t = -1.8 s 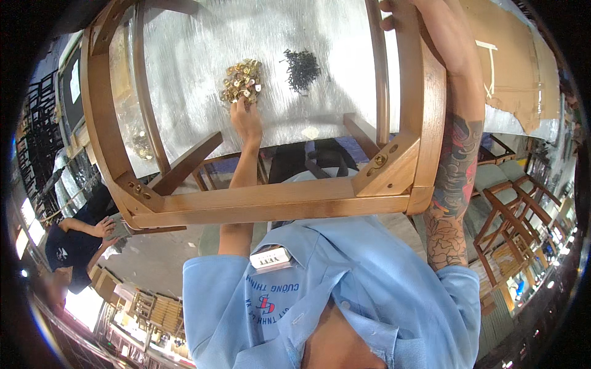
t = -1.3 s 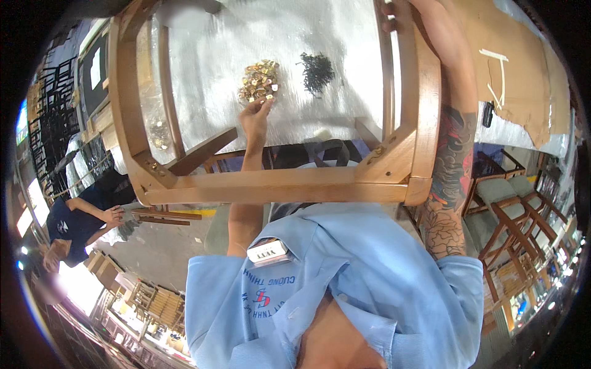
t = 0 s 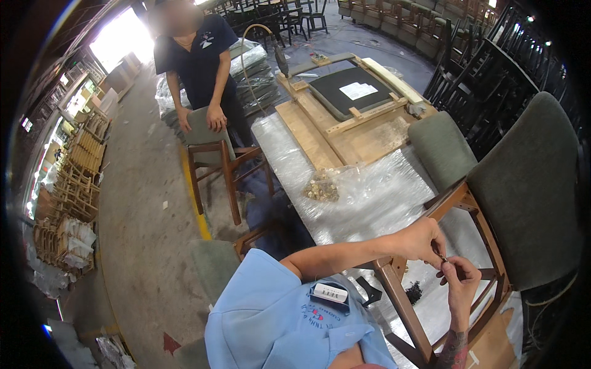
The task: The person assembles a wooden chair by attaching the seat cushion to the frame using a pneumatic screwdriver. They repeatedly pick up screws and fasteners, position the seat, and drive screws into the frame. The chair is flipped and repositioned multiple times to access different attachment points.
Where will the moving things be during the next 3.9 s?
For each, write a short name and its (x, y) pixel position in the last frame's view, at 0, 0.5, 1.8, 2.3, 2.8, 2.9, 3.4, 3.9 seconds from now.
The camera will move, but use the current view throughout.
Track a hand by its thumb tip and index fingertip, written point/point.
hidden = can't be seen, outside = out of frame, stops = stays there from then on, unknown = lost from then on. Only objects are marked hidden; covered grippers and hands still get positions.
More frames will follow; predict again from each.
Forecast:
small brass bracket: (441, 256) (441, 261) (460, 263) (468, 252) (467, 195) (466, 195) (462, 193) (461, 188)
small brass bracket: hidden (441, 265) (452, 269) (455, 260) (489, 249) (489, 249) (487, 249) (485, 238)
small brass bracket: hidden (442, 267) (456, 271) (462, 263) hidden hidden hidden (510, 291)
left hand: (439, 267)/(439, 260) (435, 271)/(441, 267) (453, 264)/(454, 259) (459, 256)/(460, 252) (460, 196)/(459, 190) (461, 195)/(458, 188) (458, 193)/(452, 181) (354, 216)/(348, 221)
right hand: (446, 264)/(445, 263) (445, 269)/(445, 267) (455, 276)/(456, 268) (467, 267)/(467, 260) (491, 254)/(494, 251) (491, 254)/(495, 252) (495, 253)/(497, 253) (510, 296)/(512, 295)

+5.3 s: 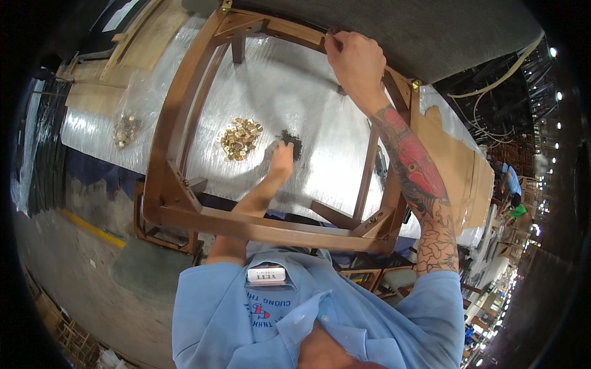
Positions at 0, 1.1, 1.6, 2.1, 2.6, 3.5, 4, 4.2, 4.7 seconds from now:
pneumatic screwdriver: (380, 166) (380, 166) (380, 166) (388, 167) (357, 185) (296, 220) (304, 223) (304, 220) (285, 236)
few small black screws: hidden (284, 140) (285, 155) (261, 167) (231, 159) (237, 200) (274, 195) (279, 185) hidden
left hand: (288, 155)/(289, 148) (295, 146)/(294, 143) (284, 145)/(283, 151) (259, 151)/(265, 159) (236, 156)/(239, 158) (244, 187)/(246, 196) (282, 187)/(288, 183) (280, 176)/(287, 179) (241, 145)/(245, 154)
right hand: (329, 37)/(337, 42) (381, 35)/(390, 63) (402, 167)/(404, 170) (365, 161)/(378, 159) (348, 207)/(354, 208) (284, 235)/(289, 227) (293, 241)/(297, 233) (292, 243)/(298, 232) (293, 227)/(281, 211)

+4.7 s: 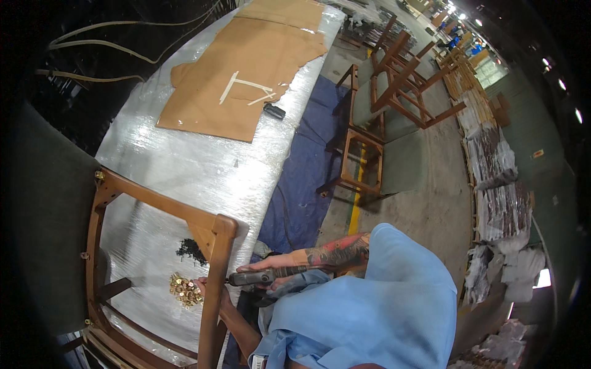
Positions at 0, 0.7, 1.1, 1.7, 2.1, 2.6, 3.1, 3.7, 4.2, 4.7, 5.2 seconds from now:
pneumatic screwdriver: (259, 277) (261, 324) (270, 333) (285, 350) outside outside (150, 365) (142, 367) (140, 358) outside (173, 358)
few small black screws: hidden hidden hidden hidden hidden hidden hidden hidden hidden (109, 334) (89, 312)
left hand: (198, 283)/(203, 283) (194, 275)/(201, 274) (203, 273)/(204, 268) (251, 299)/(262, 307) (202, 357)/(211, 356) (94, 312)/(108, 309) (92, 306)/(102, 303) (93, 305)/(102, 302) (114, 315)/(121, 305) (105, 338)/(102, 332) (79, 312)/(79, 305)
right hand: (250, 269)/(238, 274) (257, 303)/(248, 304) (269, 306)/(256, 305) (310, 286)/(300, 284) (304, 288)/(280, 282) (133, 357)/(134, 355) (127, 355)/(128, 355) (120, 353)/(121, 353) (114, 346)/(115, 346) outside (160, 365)/(156, 366)

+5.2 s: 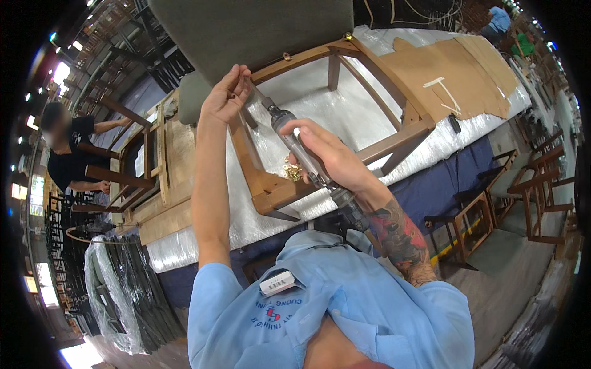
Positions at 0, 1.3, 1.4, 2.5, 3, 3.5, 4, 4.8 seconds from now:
pneumatic screwdriver: (300, 149) (401, 91) (400, 90) (372, 71) (364, 65) (371, 109) (367, 110) (366, 113)
few small black screws: (242, 79) hidden hidden hidden hidden (290, 78) (286, 84) hidden
left hand: (234, 69)/(241, 69) (343, 50)/(343, 63) (341, 51)/(342, 63) (335, 44)/(333, 58) (313, 93)/(312, 96) (286, 71)/(287, 71) (287, 83)/(284, 84) (288, 57)/(294, 71)
right hand: (304, 129)/(283, 134) (400, 67)/(384, 69) (398, 66)/(383, 69) (372, 53)/(370, 45) (364, 43)/(365, 45) (366, 84)/(347, 82) (360, 90)/(341, 89) (363, 92)/(343, 98)

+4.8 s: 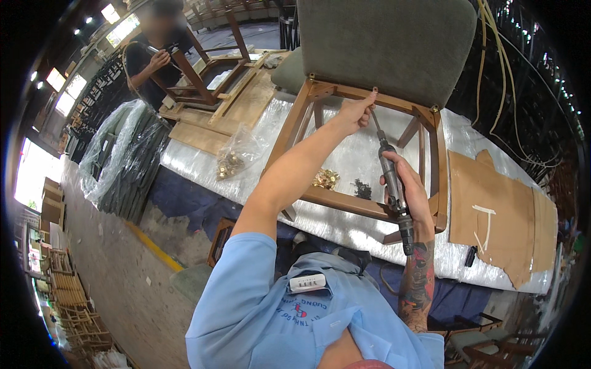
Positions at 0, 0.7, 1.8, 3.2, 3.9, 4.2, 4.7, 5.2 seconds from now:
pneumatic screwdriver: (392, 180) (393, 182) (387, 149) (378, 140) (379, 134) (386, 131) (412, 142) (453, 213)
left hand: (375, 93)/(373, 108) (373, 94)/(374, 109) (375, 95)/(373, 103) (378, 94)/(371, 106) (378, 96)/(370, 108) (385, 86)/(385, 102) (369, 102)/(393, 107) (431, 216)/(432, 212)
right hand: (402, 162)/(385, 155) (403, 161)/(385, 155) (397, 128)/(382, 124) (386, 118)/(387, 111) (383, 113)/(383, 107) (394, 108)/(380, 109) (384, 215)/(405, 172) (462, 219)/(453, 184)

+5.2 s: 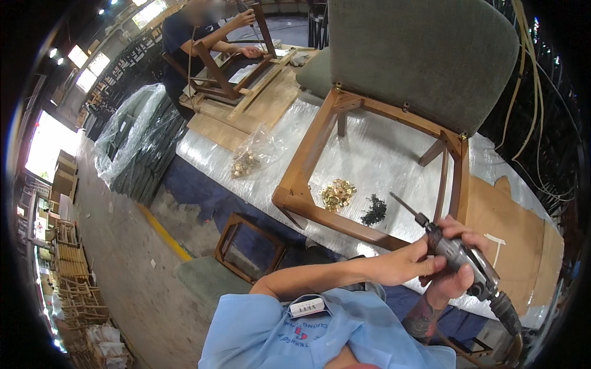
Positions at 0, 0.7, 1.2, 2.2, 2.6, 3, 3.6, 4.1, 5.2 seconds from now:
pneumatic screwdriver: (464, 261) (448, 263) (447, 265) (458, 254) (479, 224) (420, 112) (352, 79) (355, 76) (391, 59)
small black screw: hidden hidden (369, 209) (299, 203) (257, 199) (299, 120) (312, 92) (315, 96) (332, 81)
left hand: (442, 261)/(444, 251) (376, 221)/(375, 210) (368, 202)/(369, 208) (322, 238)/(321, 245) (257, 203)/(262, 197) (288, 118)/(297, 119) (303, 93)/(309, 86) (305, 95)/(315, 94) (326, 72)/(345, 82)
right hand: (471, 273)/(471, 233) (459, 274)/(454, 245) (453, 273)/(450, 244) (474, 259)/(469, 234) (498, 243)/(495, 204) (457, 152)/(432, 82) (369, 91)/(349, 55) (377, 83)/(354, 51) (395, 47)/(381, 42)

